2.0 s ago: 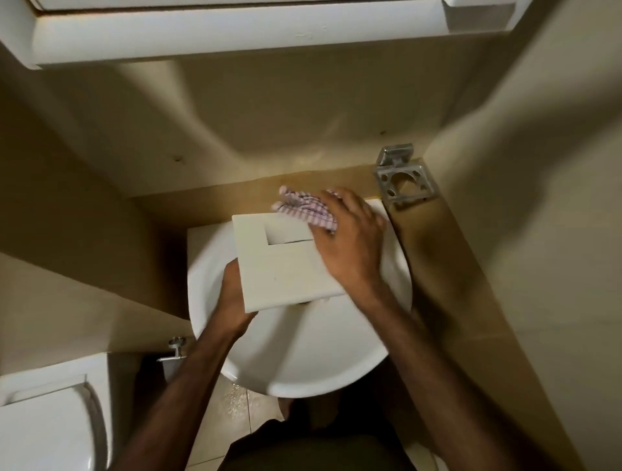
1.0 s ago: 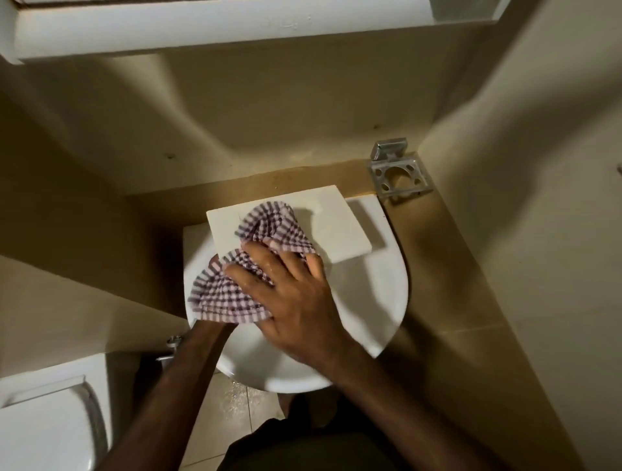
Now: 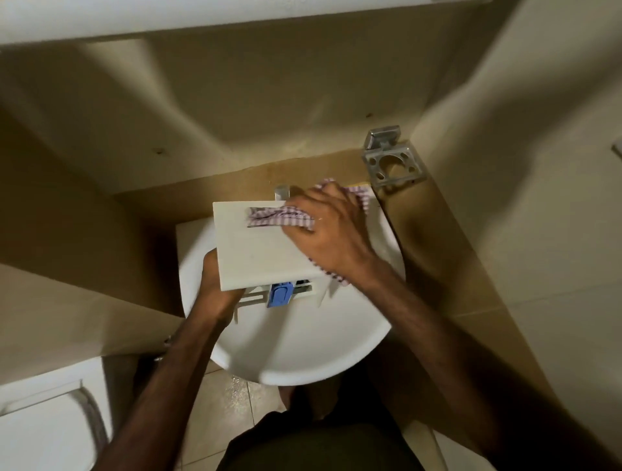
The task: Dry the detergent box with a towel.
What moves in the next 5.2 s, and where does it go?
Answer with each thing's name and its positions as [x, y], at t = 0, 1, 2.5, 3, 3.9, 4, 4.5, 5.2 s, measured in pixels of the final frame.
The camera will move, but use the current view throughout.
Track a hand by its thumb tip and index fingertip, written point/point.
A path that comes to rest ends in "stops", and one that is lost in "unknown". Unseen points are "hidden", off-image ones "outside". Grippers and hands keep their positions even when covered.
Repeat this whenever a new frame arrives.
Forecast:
white detergent drawer with blue insert: [287, 253] [279, 262] [269, 272] [268, 271] [283, 266] [276, 267] [274, 271] [289, 268]
purple and white checkered towel: [311, 218] [358, 212] [293, 251] [299, 275] [303, 234] [304, 270] [309, 297] [309, 231]
left hand: [263, 266]/[266, 258] [244, 231]/[250, 231] [237, 216]/[225, 225] [242, 211]/[233, 217] [251, 209]/[235, 221] [248, 206]/[235, 217] [248, 214]/[240, 225] [247, 224]/[276, 232]
right hand: [281, 220]/[285, 207] [358, 195]/[361, 181] [302, 289]/[302, 247] [306, 286]/[300, 279] [316, 253]/[305, 242] [311, 275]/[302, 276] [317, 288]/[306, 286] [305, 235]/[315, 215]

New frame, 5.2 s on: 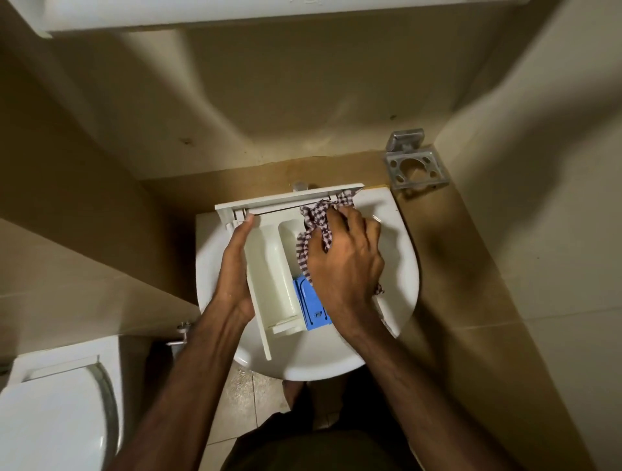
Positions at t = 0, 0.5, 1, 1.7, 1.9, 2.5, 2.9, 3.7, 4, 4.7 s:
white detergent drawer with blue insert: [300, 262] [295, 254] [302, 259] [294, 263] [301, 260] [303, 262] [312, 267] [302, 261] [308, 269] [302, 268]
purple and white checkered towel: [323, 228] [315, 222] [312, 225] [316, 236] [300, 232] [333, 233] [287, 223] [340, 231] [314, 239] [312, 261]
left hand: [263, 216]/[290, 226] [223, 210]/[283, 214] [244, 208]/[293, 213] [243, 213]/[286, 219] [252, 210]/[293, 219] [253, 211]/[299, 220] [266, 216]/[301, 226] [247, 206]/[285, 214] [254, 216]/[297, 224] [248, 220]/[294, 230]
right hand: [319, 232]/[330, 213] [282, 226]/[273, 214] [281, 225]/[272, 208] [329, 221]/[323, 204] [285, 240]/[273, 225] [349, 216]/[351, 214] [303, 223]/[305, 213] [350, 222]/[350, 212] [303, 244]/[311, 255] [298, 260]/[330, 245]

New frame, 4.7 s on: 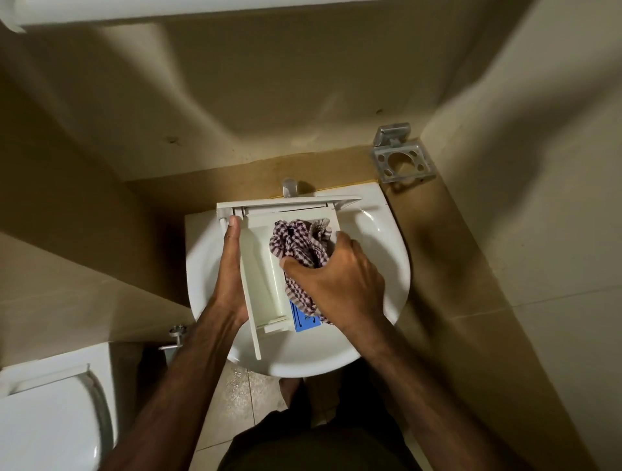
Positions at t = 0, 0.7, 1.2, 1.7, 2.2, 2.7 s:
white detergent drawer with blue insert: [294, 265] [292, 259] [303, 286] [290, 283] [290, 276] [288, 283]
purple and white checkered towel: [303, 257] [298, 247] [310, 284] [299, 288] [282, 254] [283, 250]
left hand: [238, 219]/[285, 227] [239, 207]/[286, 213] [252, 231]/[291, 240] [243, 230]/[278, 235] [248, 227]/[276, 231] [243, 231]/[274, 233]
right hand: [289, 257]/[322, 240] [287, 290]/[291, 238] [306, 293]/[305, 283] [295, 295]/[300, 295] [300, 262]/[294, 247] [289, 270]/[286, 265]

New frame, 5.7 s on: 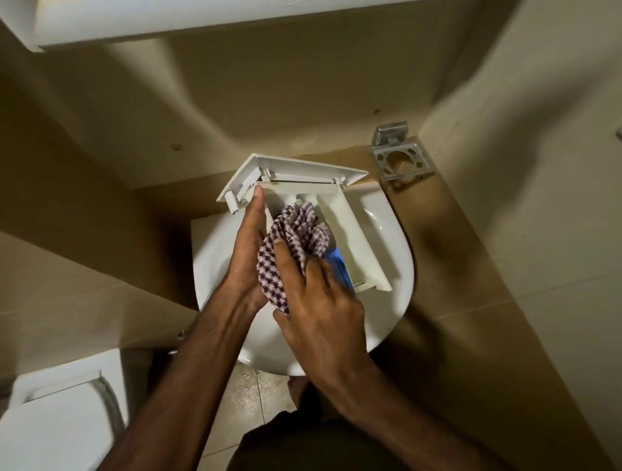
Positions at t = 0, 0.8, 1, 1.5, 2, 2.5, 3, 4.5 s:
white detergent drawer with blue insert: [309, 233] [311, 267] [299, 265] [304, 252] [308, 265] [316, 269] [313, 258] [287, 237]
purple and white checkered towel: [291, 249] [383, 221] [365, 215] [328, 178] [344, 209] [328, 221] [321, 210] [350, 197]
left hand: [270, 190]/[321, 210] [250, 225]/[284, 227] [251, 240]/[272, 229] [254, 220]/[275, 213] [262, 242]/[274, 233] [276, 241]/[287, 230] [267, 226]/[279, 231] [230, 217]/[264, 226]
right hand: [280, 313]/[290, 245] [385, 247]/[358, 220] [358, 235]/[350, 218] [312, 232]/[322, 195] [337, 217]/[345, 203] [309, 206]/[309, 194] [312, 217]/[313, 195] [329, 224]/[336, 198]

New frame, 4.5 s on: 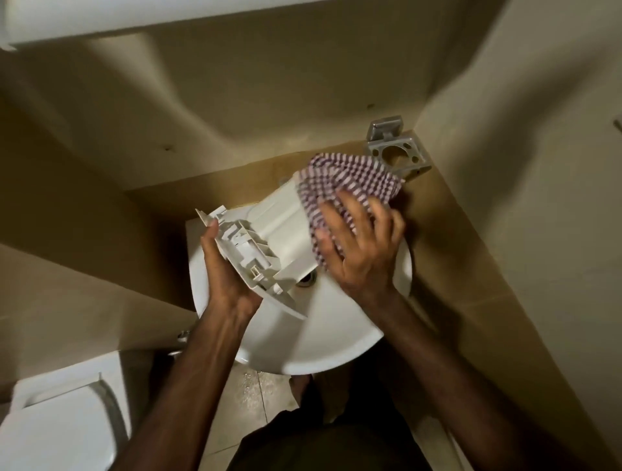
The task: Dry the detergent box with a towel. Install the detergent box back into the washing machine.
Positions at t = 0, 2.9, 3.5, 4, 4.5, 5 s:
white detergent drawer with blue insert: [282, 236] hidden [278, 243] [284, 270] [262, 329] outside
purple and white checkered towel: [345, 194] [386, 147] stops
right hand: [324, 222]/[330, 195] [396, 130]/[407, 146] [335, 236]/[328, 232] [314, 254]/[331, 215] [315, 305]/[309, 280] outside/[146, 430]

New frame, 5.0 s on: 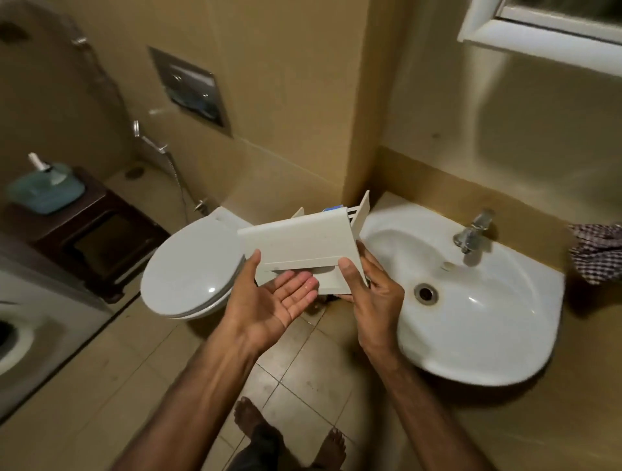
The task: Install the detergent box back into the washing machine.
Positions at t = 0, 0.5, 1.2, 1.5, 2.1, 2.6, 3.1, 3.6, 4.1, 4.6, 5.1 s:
white detergent drawer with blue insert: [303, 250] [78, 238] outside outside outside outside outside outside outside outside outside
left hand: [258, 248]/[293, 274] [21, 247]/[94, 256] outside outside outside outside outside outside outside outside outside
right hand: [337, 264]/[351, 240] [106, 280]/[106, 252] outside outside outside outside outside outside outside outside outside

